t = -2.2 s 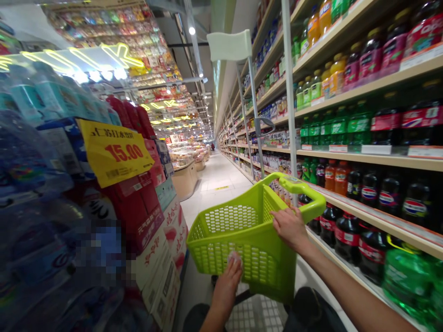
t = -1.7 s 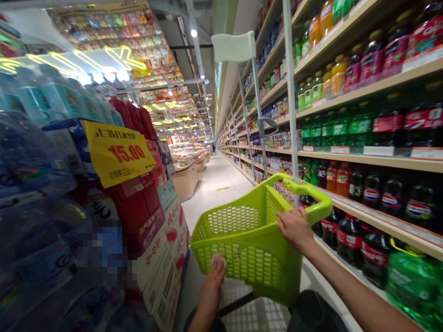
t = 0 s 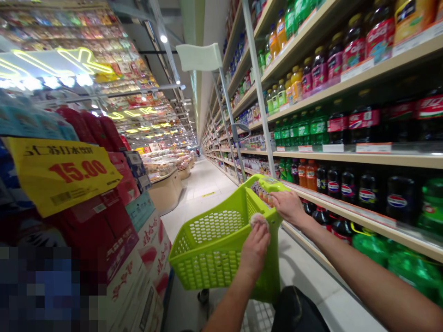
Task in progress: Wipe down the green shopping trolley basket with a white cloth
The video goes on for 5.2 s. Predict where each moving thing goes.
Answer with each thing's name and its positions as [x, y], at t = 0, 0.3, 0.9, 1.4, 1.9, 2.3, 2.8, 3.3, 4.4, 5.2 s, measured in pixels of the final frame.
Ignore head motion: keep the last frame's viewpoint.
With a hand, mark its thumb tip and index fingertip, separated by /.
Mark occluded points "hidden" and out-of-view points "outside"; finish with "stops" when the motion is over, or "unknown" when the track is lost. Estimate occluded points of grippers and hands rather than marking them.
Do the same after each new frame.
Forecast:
green shopping trolley: [231, 242] [231, 240] [231, 240] [231, 242] [231, 244] [234, 244] [237, 245] [240, 244] [235, 241] [236, 238]
white cloth: [258, 220] [268, 219] [262, 215] [240, 227] [224, 237] [193, 243] [178, 265] [196, 248] [242, 251] [269, 214]
left hand: [267, 242]/[273, 234] [279, 237]/[285, 229] [271, 235]/[276, 228] [244, 244]/[249, 238] [231, 257]/[236, 251] [195, 264]/[205, 251] [180, 284]/[191, 269] [198, 269]/[207, 256] [251, 264]/[256, 259] [281, 238]/[283, 234]
right hand: [273, 197]/[269, 196] [279, 198]/[275, 198] [278, 200]/[273, 199] [260, 209]/[256, 209] [242, 230]/[241, 230] [242, 232]/[239, 230] [239, 231]/[239, 232] [233, 235]/[234, 237] [256, 209]/[258, 216] [268, 195]/[267, 200]

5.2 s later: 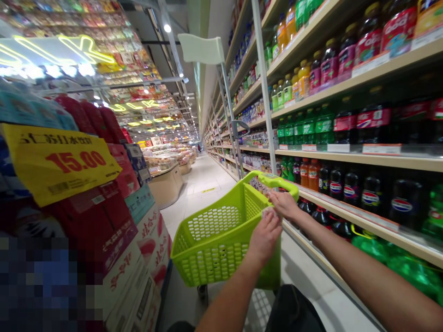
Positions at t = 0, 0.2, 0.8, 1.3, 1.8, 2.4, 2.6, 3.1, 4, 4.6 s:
white cloth: [269, 213] [275, 245] [250, 206] [229, 224] [215, 235] [198, 242] [217, 237] [226, 232] [216, 238] [216, 238]
left hand: [280, 238]/[282, 234] [286, 260]/[284, 260] [259, 224]/[265, 221] [230, 237]/[238, 225] [214, 248]/[223, 235] [197, 258]/[207, 241] [214, 255]/[223, 238] [227, 247]/[234, 234] [213, 250]/[221, 237] [216, 247]/[222, 236]
right hand: [268, 194]/[267, 199] [269, 193]/[267, 201] [263, 186]/[262, 194] [243, 214]/[248, 222] [243, 224]/[245, 228] [244, 225]/[246, 229] [245, 226]/[246, 229] [243, 228]/[243, 230] stops

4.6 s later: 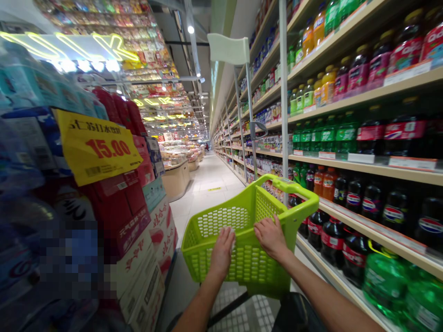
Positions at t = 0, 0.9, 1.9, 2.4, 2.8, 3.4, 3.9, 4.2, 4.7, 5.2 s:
white cloth: [228, 234] hidden hidden [216, 239] [201, 242] [214, 241] [215, 239] [229, 237] [235, 237] [216, 238]

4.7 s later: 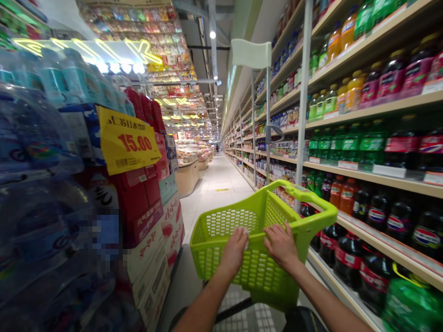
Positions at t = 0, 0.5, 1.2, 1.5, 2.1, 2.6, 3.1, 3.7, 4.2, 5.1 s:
green shopping trolley: [258, 246] [259, 247] [255, 236] [255, 234] [249, 230] [252, 233] [256, 235] [246, 230] [241, 230] [238, 228]
white cloth: [244, 239] [226, 238] [223, 241] [226, 245] [211, 244] [224, 247] [255, 259] [256, 256] [251, 251] [243, 248]
left hand: [240, 242]/[245, 233] [222, 245]/[228, 235] [225, 244]/[227, 239] [224, 251]/[229, 244] [214, 253]/[219, 245] [226, 255]/[232, 245] [257, 276]/[264, 262] [254, 268]/[260, 255] [252, 267]/[258, 256] [244, 259]/[250, 248]
right hand: [266, 236]/[263, 231] [266, 237]/[263, 231] [266, 235]/[262, 225] [245, 250]/[242, 236] [250, 250]/[246, 238] [260, 251]/[257, 249] [275, 258]/[268, 256] [264, 249]/[259, 243] [267, 246]/[261, 237] [269, 245]/[263, 236]

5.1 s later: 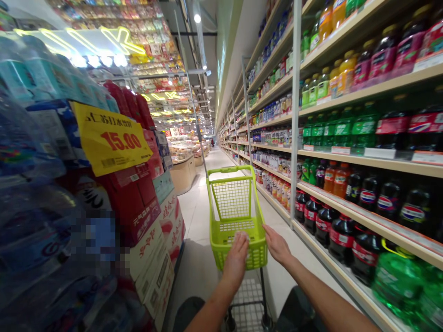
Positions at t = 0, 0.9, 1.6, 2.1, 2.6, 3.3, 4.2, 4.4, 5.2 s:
white cloth: [242, 238] [236, 241] [218, 237] [227, 238] [209, 241] hidden [227, 264] [221, 254] [251, 261]
left hand: [243, 248]/[248, 237] [235, 247]/[241, 237] [222, 244]/[227, 235] [232, 247]/[237, 236] [213, 253]/[221, 244] unknown
right hand: [266, 233]/[260, 225] [265, 236]/[260, 227] [265, 237]/[260, 227] [271, 235]/[266, 226] [269, 235]/[264, 226] [262, 256]/[257, 243] [230, 292]/[217, 264] [224, 268]/[210, 255] [252, 275]/[241, 273]

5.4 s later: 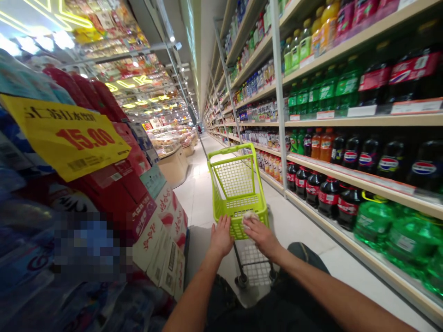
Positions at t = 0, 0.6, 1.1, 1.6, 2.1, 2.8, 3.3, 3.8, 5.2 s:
white cloth: [249, 218] [266, 226] [262, 238] [242, 236] [241, 220] [257, 211] [233, 218] [237, 217] [251, 217]
left hand: [230, 238]/[230, 218] [231, 239]/[231, 218] [228, 239]/[230, 218] [216, 236]/[223, 219] [216, 236]/[223, 219] [216, 237]/[224, 220] [216, 240]/[224, 222] stops
right hand: [258, 240]/[245, 238] [275, 244]/[260, 237] [267, 251]/[251, 246] [244, 250]/[236, 250] [251, 242]/[239, 238] [261, 222]/[248, 215] [241, 228]/[230, 224] [243, 227]/[232, 222] [259, 227]/[245, 219]

